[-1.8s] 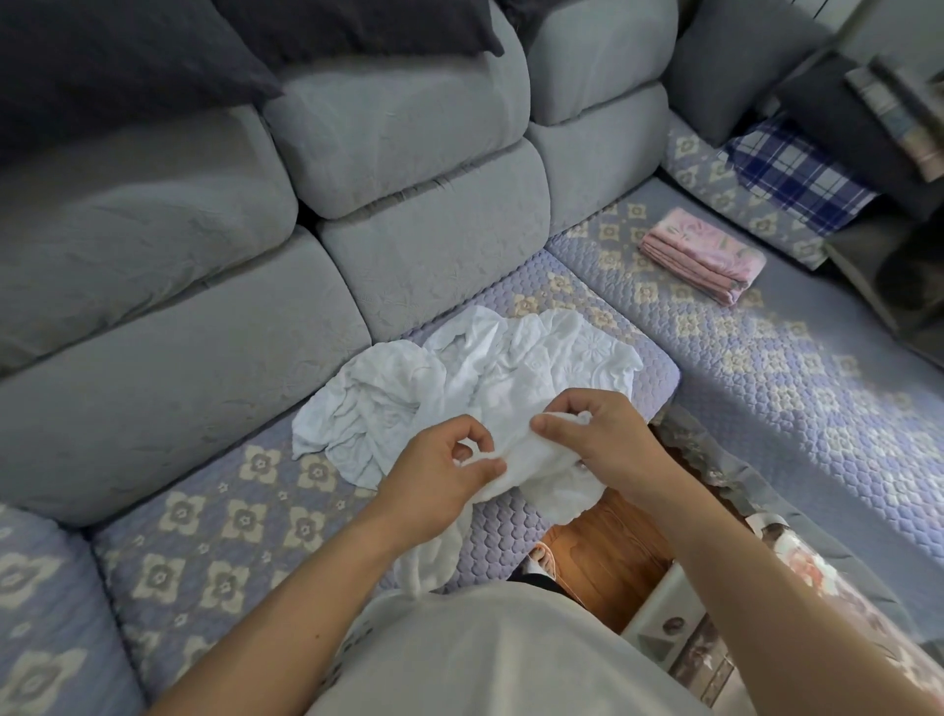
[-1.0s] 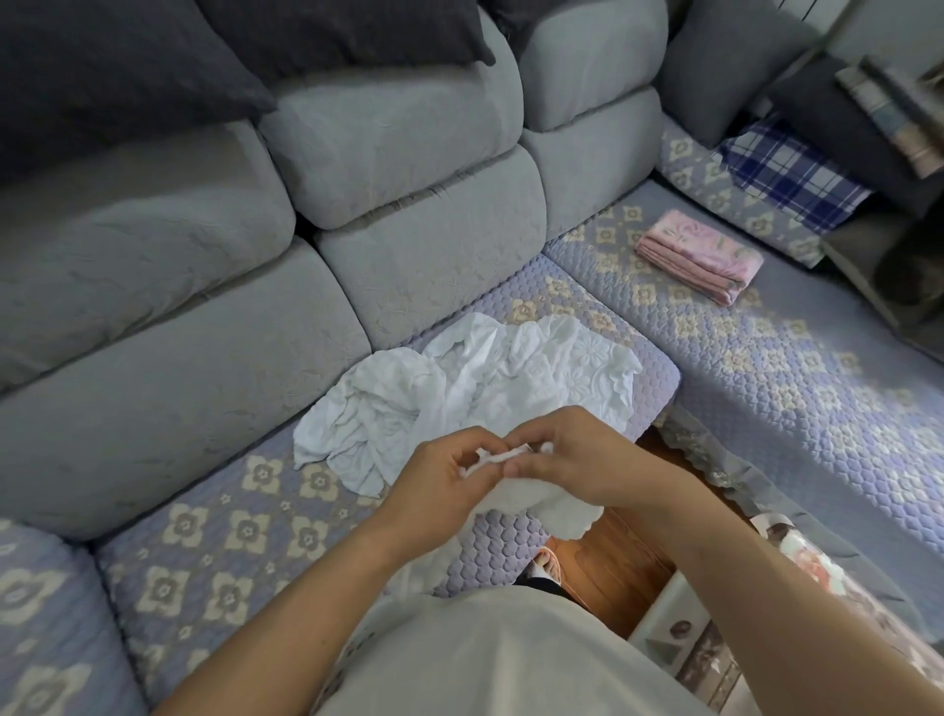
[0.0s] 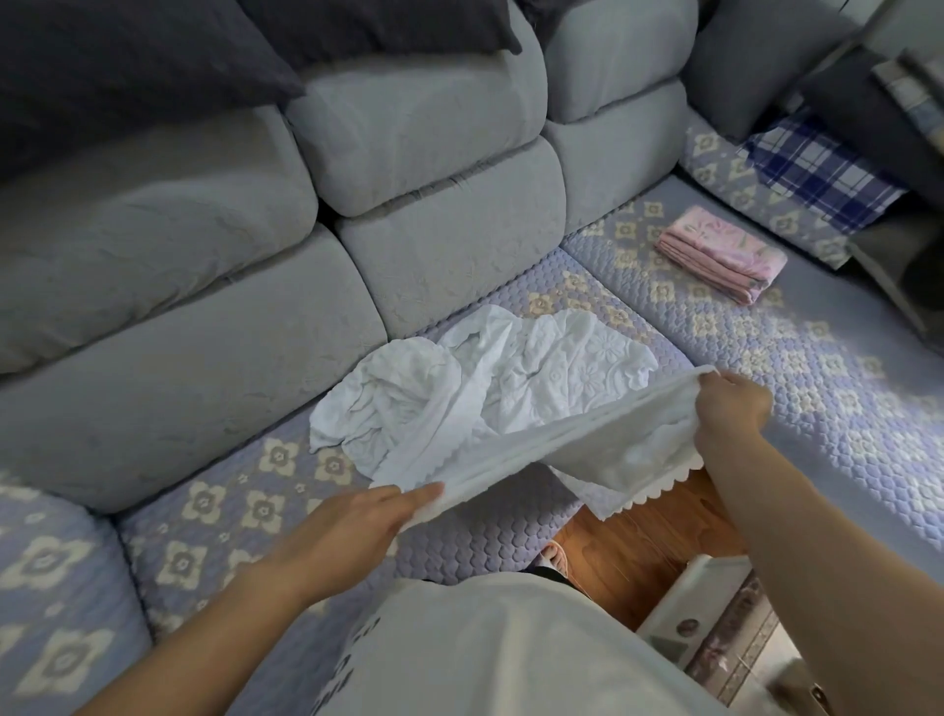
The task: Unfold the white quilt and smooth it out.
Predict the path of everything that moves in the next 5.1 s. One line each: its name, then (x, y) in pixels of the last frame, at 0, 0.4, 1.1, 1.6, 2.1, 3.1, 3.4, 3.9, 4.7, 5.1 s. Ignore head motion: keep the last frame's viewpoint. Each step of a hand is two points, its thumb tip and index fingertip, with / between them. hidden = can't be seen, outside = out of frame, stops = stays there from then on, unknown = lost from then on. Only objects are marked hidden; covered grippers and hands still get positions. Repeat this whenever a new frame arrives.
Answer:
white embossed floral quilt: (538, 413) (540, 415) (523, 414) (547, 410) (540, 411) (545, 413) (551, 405) (622, 329) outside outside
left hand: (388, 513)/(443, 480) (434, 554)/(420, 558) (319, 405)/(337, 406) (450, 460)/(419, 480) (398, 425)/(363, 463) (500, 511)/(482, 510) (373, 435)/(375, 463) (508, 116)/(484, 111) unknown
right hand: (707, 371)/(705, 370) (713, 376)/(711, 374) (646, 420)/(642, 417) (648, 406)/(646, 404) (625, 434)/(629, 446) (581, 455)/(588, 469) (703, 399)/(693, 400) (890, 193)/(885, 216) unknown

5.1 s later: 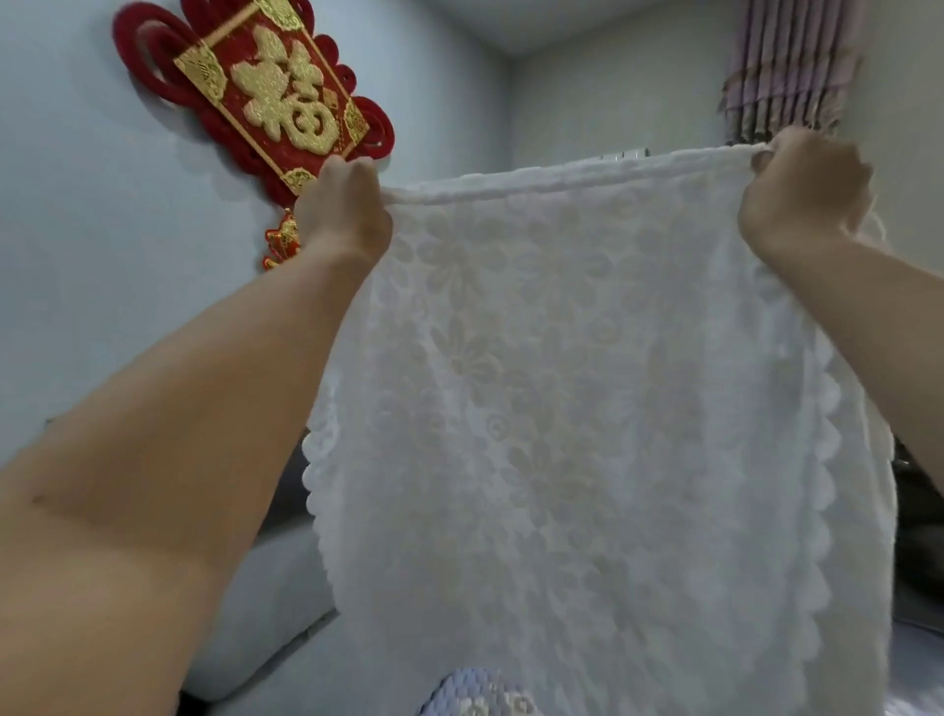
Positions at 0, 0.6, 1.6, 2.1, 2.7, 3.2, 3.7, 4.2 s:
white embossed floral quilt: (597, 450) (641, 418) (668, 577) (695, 617) (685, 641) (675, 644) (697, 670) (699, 665)
left hand: (363, 199)/(363, 181) (535, 316)/(533, 319) (555, 619)/(583, 604) (543, 705)/(556, 686) outside (450, 715)/outside outside/(433, 710) outside
right hand: (779, 156)/(786, 158) (741, 325)/(745, 333) (830, 616)/(837, 628) outside outside outside outside outside

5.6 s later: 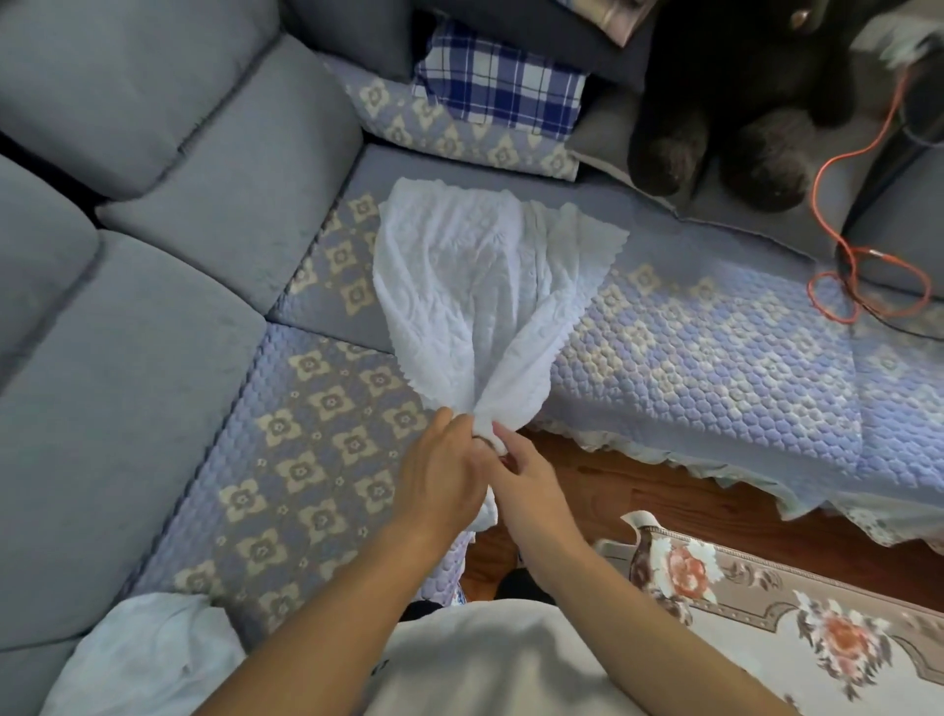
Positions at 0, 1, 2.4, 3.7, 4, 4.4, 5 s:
white embossed floral quilt: (487, 303) (495, 347) (559, 292) (502, 274) (492, 275) (482, 283) (432, 330)
left hand: (481, 439)/(477, 447) (419, 416)/(393, 390) (552, 226)/(543, 229) (290, 237)/(300, 229) (273, 242)/(284, 239) (257, 285)/(274, 279) (221, 399)/(236, 390)
right hand: (467, 440)/(481, 419) (625, 387)/(634, 415) (509, 491)/(533, 455) (709, 439)/(658, 368) (710, 423)/(680, 342) (689, 419)/(689, 405) (648, 446)/(628, 429)

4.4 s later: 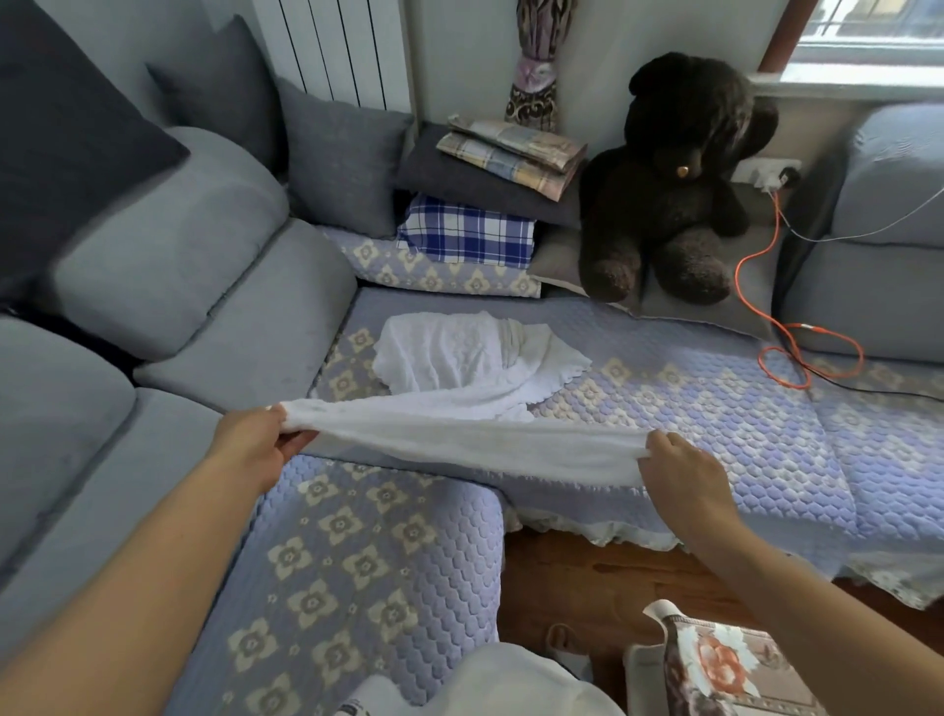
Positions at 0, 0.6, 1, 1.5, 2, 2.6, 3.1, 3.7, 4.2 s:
white embossed floral quilt: (472, 396) (435, 439) (445, 447) (446, 458) (444, 460) (444, 459) (445, 469) (459, 274) (540, 33)
left hand: (290, 420)/(305, 413) (256, 524)/(267, 515) (272, 537)/(281, 532) (280, 559)/(288, 552) (271, 571)/(282, 562) (282, 572)/(293, 563) (276, 605)/(285, 606) (145, 176)/(164, 153) unknown
right hand: (665, 490)/(660, 477) (637, 520)/(617, 507) (654, 555)/(648, 536) (676, 532)/(668, 506) (645, 529)/(638, 512) (674, 521)/(672, 511) (679, 533)/(660, 530) (773, 46)/(780, 42) outside

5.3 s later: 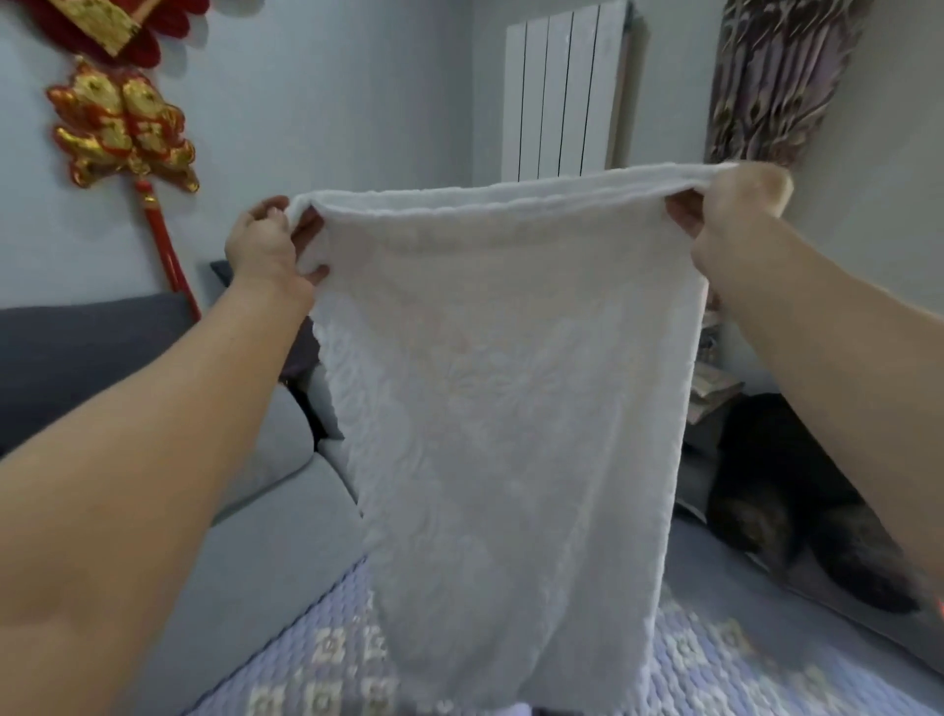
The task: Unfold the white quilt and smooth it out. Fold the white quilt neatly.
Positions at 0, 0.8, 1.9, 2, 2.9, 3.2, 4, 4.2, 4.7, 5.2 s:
white embossed floral quilt: (516, 435) outside (295, 438) (335, 440) (211, 530) (383, 506) (518, 539) (521, 544) (502, 557) (468, 589)
right hand: (736, 192)/(709, 172) (140, 158)/(86, 130) (343, 241)/(320, 231) (360, 229)/(335, 219) (377, 341)/(384, 339) (510, 421)/(512, 417) (613, 511)/(615, 510) (610, 528)/(609, 529) (554, 487)/(560, 500) (434, 606)/(420, 591)

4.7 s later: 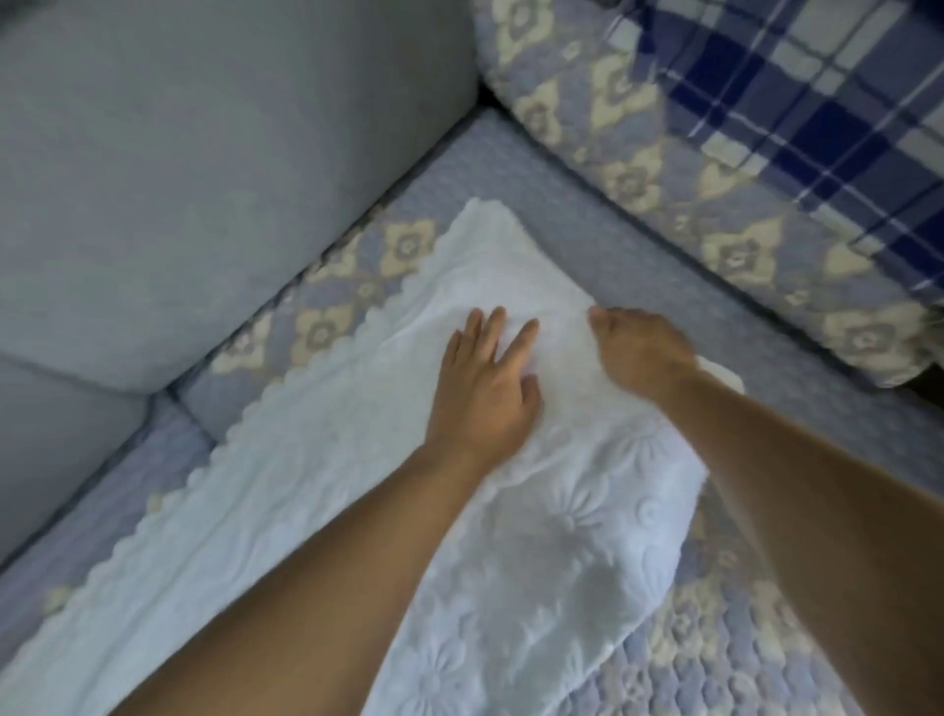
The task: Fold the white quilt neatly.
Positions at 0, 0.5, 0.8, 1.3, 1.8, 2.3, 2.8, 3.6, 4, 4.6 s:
white embossed floral quilt: (413, 531) (298, 653) outside outside outside outside (270, 634) (305, 583) (307, 556) (315, 604)
left hand: (524, 386)/(525, 332) outside outside outside outside outside (82, 684)/(66, 653) (180, 610)/(134, 562) (185, 595)/(144, 557) (148, 637)/(112, 596)
right hand: (602, 311)/(610, 327) (225, 652)/(204, 600) outside outside (34, 656)/(39, 652) (59, 635)/(71, 593) (223, 467)/(222, 450) (300, 395)/(311, 377) (329, 357)/(343, 337) (286, 421)/(267, 400)

